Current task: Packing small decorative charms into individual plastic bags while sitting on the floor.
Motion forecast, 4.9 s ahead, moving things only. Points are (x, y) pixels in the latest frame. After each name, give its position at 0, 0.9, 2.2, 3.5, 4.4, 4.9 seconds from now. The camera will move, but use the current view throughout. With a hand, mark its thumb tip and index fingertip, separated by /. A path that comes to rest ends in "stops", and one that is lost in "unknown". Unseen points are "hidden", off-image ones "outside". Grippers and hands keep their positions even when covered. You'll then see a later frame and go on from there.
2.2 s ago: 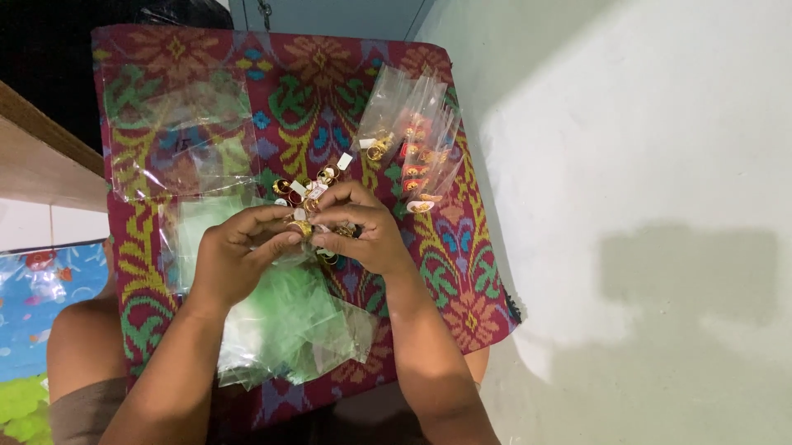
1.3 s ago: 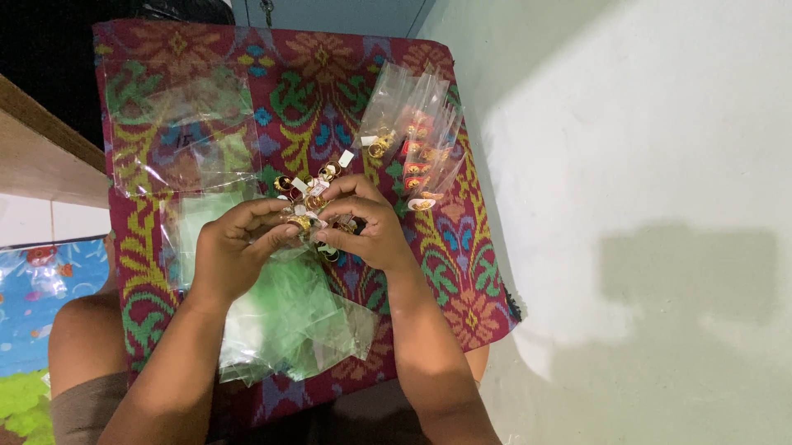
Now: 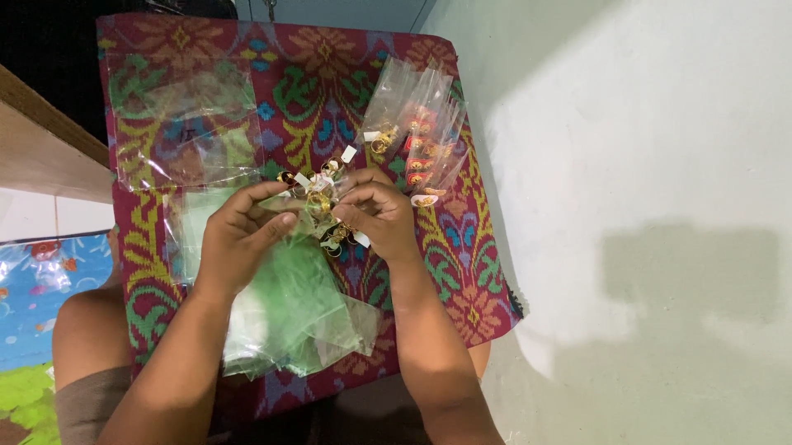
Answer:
gold ring charm with white tag: (317, 203) (306, 209) stops
right hand: (335, 210)/(340, 204) (341, 213)/(322, 213) (331, 219)/(325, 204) (328, 219)/(320, 196) (320, 225)/(313, 205) (325, 224)/(318, 209)

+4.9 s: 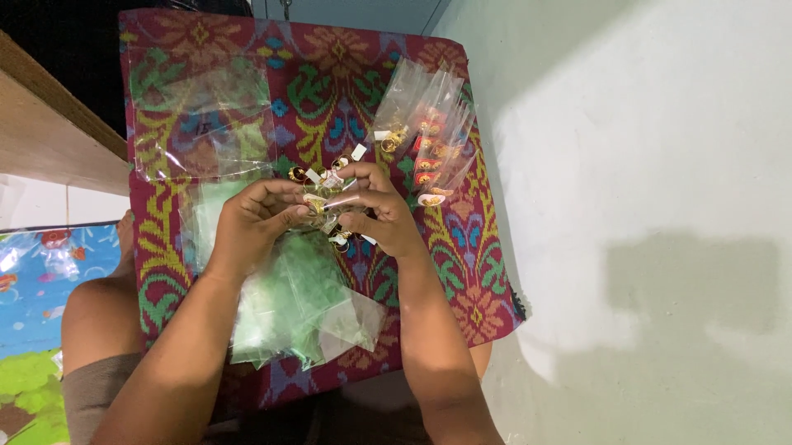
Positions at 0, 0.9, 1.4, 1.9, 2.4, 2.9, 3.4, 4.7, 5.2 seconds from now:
right hand: (338, 217)/(330, 202) (335, 221)/(328, 208) (332, 223)/(320, 205) (326, 227)/(318, 208) (339, 213)/(332, 202) (326, 229)/(317, 203) (330, 220)/(317, 204) (331, 230)/(320, 212) (333, 222)/(317, 209)

